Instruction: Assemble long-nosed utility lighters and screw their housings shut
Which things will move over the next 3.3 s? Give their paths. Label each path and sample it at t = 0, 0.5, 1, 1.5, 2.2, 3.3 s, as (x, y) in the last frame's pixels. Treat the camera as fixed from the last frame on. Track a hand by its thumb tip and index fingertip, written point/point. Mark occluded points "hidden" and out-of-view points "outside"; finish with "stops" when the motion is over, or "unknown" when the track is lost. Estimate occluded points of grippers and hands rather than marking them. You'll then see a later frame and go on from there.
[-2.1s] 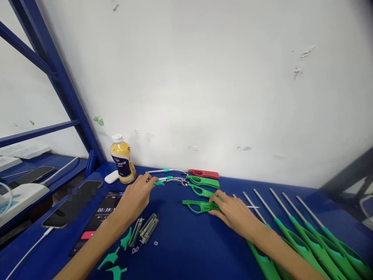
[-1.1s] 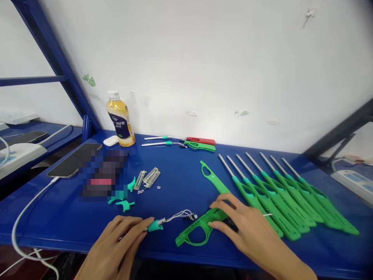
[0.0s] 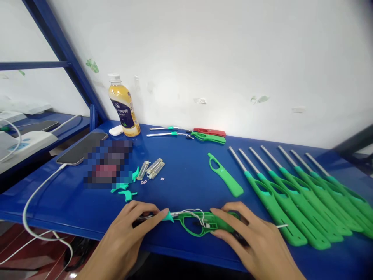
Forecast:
red and clear screwdriver: (280, 226) (282, 227) (281, 227) (280, 226) (264, 220) (265, 222)
left hand: (141, 217)/(171, 212) (145, 220)/(166, 214) (160, 215)/(170, 213) (148, 218)/(177, 214) stops
right hand: (219, 229)/(211, 213) (221, 229)/(212, 214) (222, 228)/(211, 213) (222, 227)/(211, 213) (214, 226)/(206, 223) (218, 223)/(208, 217)

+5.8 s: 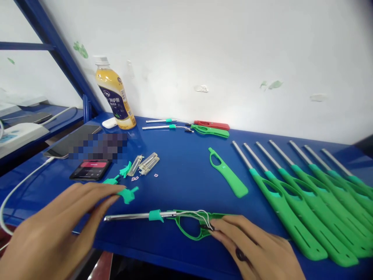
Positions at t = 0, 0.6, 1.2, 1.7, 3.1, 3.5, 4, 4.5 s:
green lighter housing base: (204, 224) (210, 223) (212, 223) (212, 221) (209, 226) (217, 228) (214, 227) (214, 225)
metal nozzle tube with wires: (150, 215) (141, 217) (144, 216) (145, 217) (147, 215) (148, 214) (149, 210) (149, 207)
teal plastic trigger: (128, 194) (193, 226) (197, 227) (198, 232) (200, 229) (200, 230) (200, 227) (201, 225)
red and clear screwdriver: (241, 254) (241, 254) (241, 252) (242, 250) (273, 210) (280, 210) (294, 236) (292, 238)
left hand: (109, 207)/(127, 196) (157, 231)/(187, 219) (169, 224)/(189, 220) (169, 224)/(191, 225) (167, 226)/(191, 221) (167, 227)/(192, 221) (169, 226)/(193, 219) (171, 220)/(195, 212)
right hand: (221, 233)/(210, 225) (220, 232)/(210, 226) (222, 233)/(211, 229) (225, 233)/(212, 237) (228, 213)/(207, 217) (227, 209)/(207, 200) (228, 236)/(216, 231) (225, 233)/(216, 227)

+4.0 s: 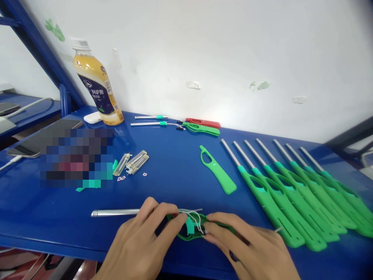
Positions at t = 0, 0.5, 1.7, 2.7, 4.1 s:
metal nozzle tube with wires: (136, 212) (136, 209) (139, 208) stops
red and clear screwdriver: (277, 230) (276, 232) (276, 235) (278, 237) (279, 238)
left hand: (157, 227)/(183, 218) (160, 221)/(185, 211) (180, 222)/(190, 224) (151, 210)/(169, 210) (161, 209)/(171, 210)

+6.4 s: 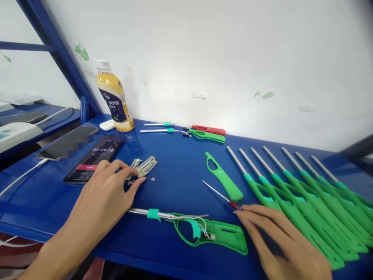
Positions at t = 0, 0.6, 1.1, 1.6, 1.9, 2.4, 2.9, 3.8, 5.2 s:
metal nozzle tube with wires: (149, 213) (149, 213) (149, 213) (149, 213) (149, 213) (149, 213) (149, 213) (137, 210) (142, 213)
clear fuel tank: (145, 165) (207, 244) (228, 219) (228, 219) (230, 220) (229, 225) (219, 231) (234, 224) (215, 247)
small white valve clip: (153, 179) (153, 179) (156, 178) (158, 178) (185, 196) (214, 217) (211, 231) (221, 223) (203, 251)
left hand: (143, 175)/(139, 177) (182, 242)/(197, 239) (154, 174)/(153, 175) (159, 175)/(158, 179) (183, 191)/(185, 197) (212, 209)/(219, 221) (218, 225)/(191, 226) (191, 213)/(198, 220) (189, 207)/(199, 216)
right hand: (248, 224)/(237, 215) (213, 257)/(200, 219) (230, 224)/(221, 212) (227, 221)/(221, 210) (231, 225)/(225, 219) (233, 227)/(225, 221) (236, 231)/(216, 223) (225, 225)/(224, 216) (218, 238)/(200, 219)

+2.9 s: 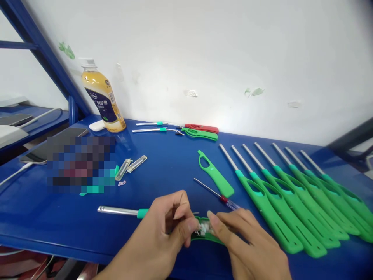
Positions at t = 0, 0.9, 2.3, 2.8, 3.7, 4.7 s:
metal nozzle tube with wires: (137, 213) (127, 212) (132, 214) (132, 214) (135, 214) (136, 214)
clear fuel tank: (207, 228) (222, 220) (204, 244) (205, 241) (215, 220) (211, 223)
small white valve clip: (198, 229) (210, 220) (192, 249) (193, 244) (202, 219) (199, 221)
left hand: (204, 222)/(178, 225) (181, 211)/(188, 218) (178, 206)/(189, 214) (177, 207)/(193, 207) (184, 215)/(197, 219) (182, 219)/(196, 224)
right hand: (224, 226)/(205, 220) (214, 222)/(213, 213) (208, 234)/(191, 217) (206, 235)/(192, 223) (216, 222)/(209, 222) (210, 229)/(200, 217)

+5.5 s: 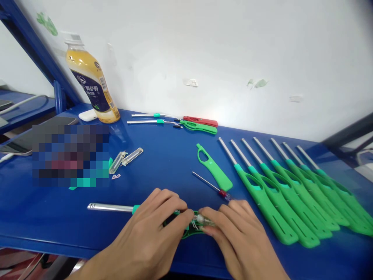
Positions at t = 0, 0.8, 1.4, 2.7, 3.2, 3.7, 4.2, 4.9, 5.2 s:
green lighter housing base: (197, 228) (197, 228) (202, 224) (204, 223) (204, 223) (205, 223) (201, 223) (196, 230) (194, 234)
green lighter housing cover: (214, 167) (214, 167) (214, 167) (214, 167) (214, 167) (214, 167) (214, 167) (202, 159) (208, 160)
clear fuel tank: (206, 221) (211, 215) stops
left hand: (176, 216)/(195, 221) (178, 214)/(195, 200) (185, 225)/(188, 218) (188, 223)/(194, 218) (185, 227)/(194, 219) (173, 226)/(196, 221) (171, 224)/(196, 219) (171, 222)/(191, 214) (169, 222)/(187, 214)
right hand: (206, 222)/(198, 217) (213, 217)/(205, 208) (210, 218)/(204, 214) (219, 220)/(207, 218) (221, 219)/(213, 223) (223, 217)/(212, 220) (226, 180)/(218, 175) (203, 175)/(204, 163) (215, 171)/(206, 154)

